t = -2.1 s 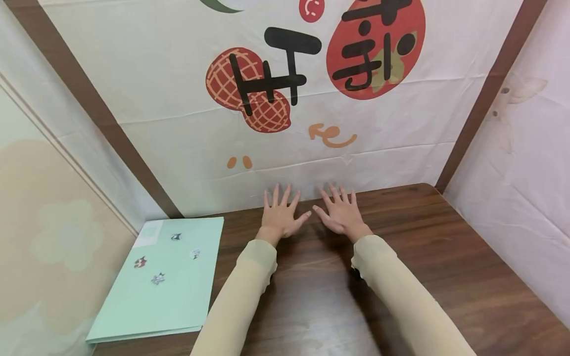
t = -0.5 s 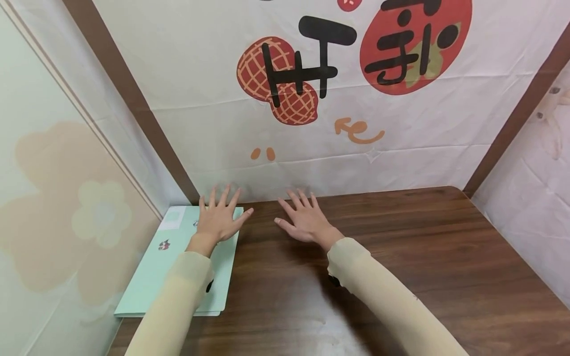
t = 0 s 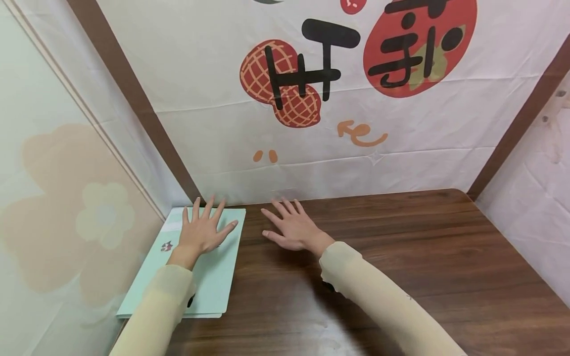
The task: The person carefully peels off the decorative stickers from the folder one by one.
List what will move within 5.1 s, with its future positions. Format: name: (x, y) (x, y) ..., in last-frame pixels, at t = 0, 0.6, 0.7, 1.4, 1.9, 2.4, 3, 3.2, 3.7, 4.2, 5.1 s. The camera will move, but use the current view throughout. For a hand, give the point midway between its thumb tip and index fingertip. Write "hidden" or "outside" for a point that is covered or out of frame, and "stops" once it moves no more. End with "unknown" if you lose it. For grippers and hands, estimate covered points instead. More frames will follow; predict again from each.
mint green folder: (187, 259) (187, 259) (187, 259) (187, 259) (187, 259) (190, 257) (189, 257) (190, 257) (191, 258) (198, 258) (210, 258)

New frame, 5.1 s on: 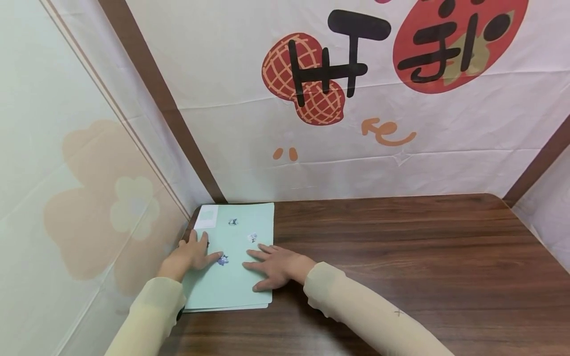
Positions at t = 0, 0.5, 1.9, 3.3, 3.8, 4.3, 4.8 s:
mint green folder: (228, 255) (234, 256) (251, 254) hidden (274, 252) (279, 252) (284, 253)
left hand: (201, 242) (209, 244) (226, 244) unknown

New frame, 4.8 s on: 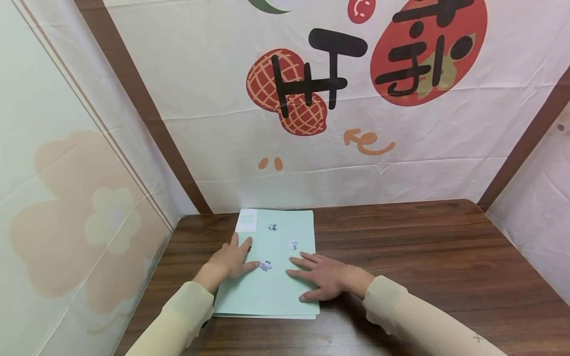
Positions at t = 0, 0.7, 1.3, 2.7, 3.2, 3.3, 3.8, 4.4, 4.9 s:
mint green folder: (271, 261) (279, 261) (285, 262) (300, 261) (302, 261) (303, 261) (307, 261) (317, 263) (323, 256)

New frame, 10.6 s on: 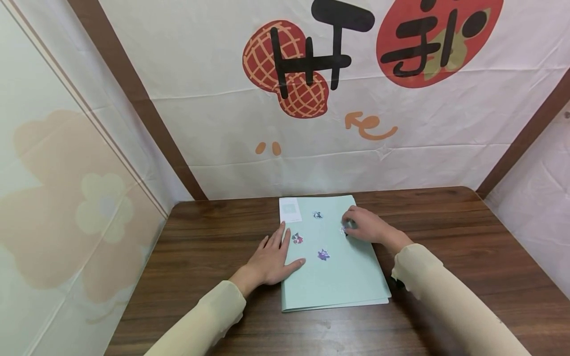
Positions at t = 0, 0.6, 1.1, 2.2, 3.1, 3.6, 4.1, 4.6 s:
white and purple cartoon sticker: (345, 230) (345, 230) (345, 230) (346, 229) (345, 228) (346, 226) (366, 221) (394, 220)
right hand: (332, 226) (333, 227) (333, 227) (333, 225) (336, 222) (338, 222) (355, 220) (383, 219)

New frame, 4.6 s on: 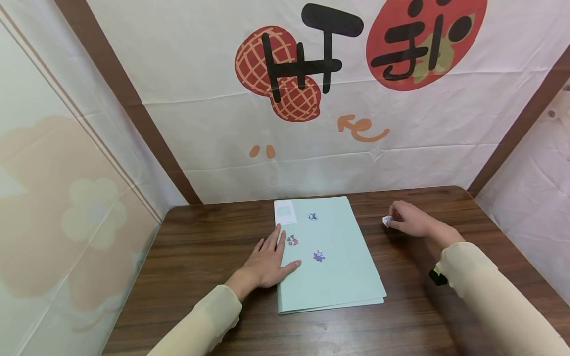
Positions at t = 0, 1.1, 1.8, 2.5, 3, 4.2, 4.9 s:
right hand: (376, 219) (385, 220) (372, 203) (337, 206) (313, 207) (303, 212) (303, 215)

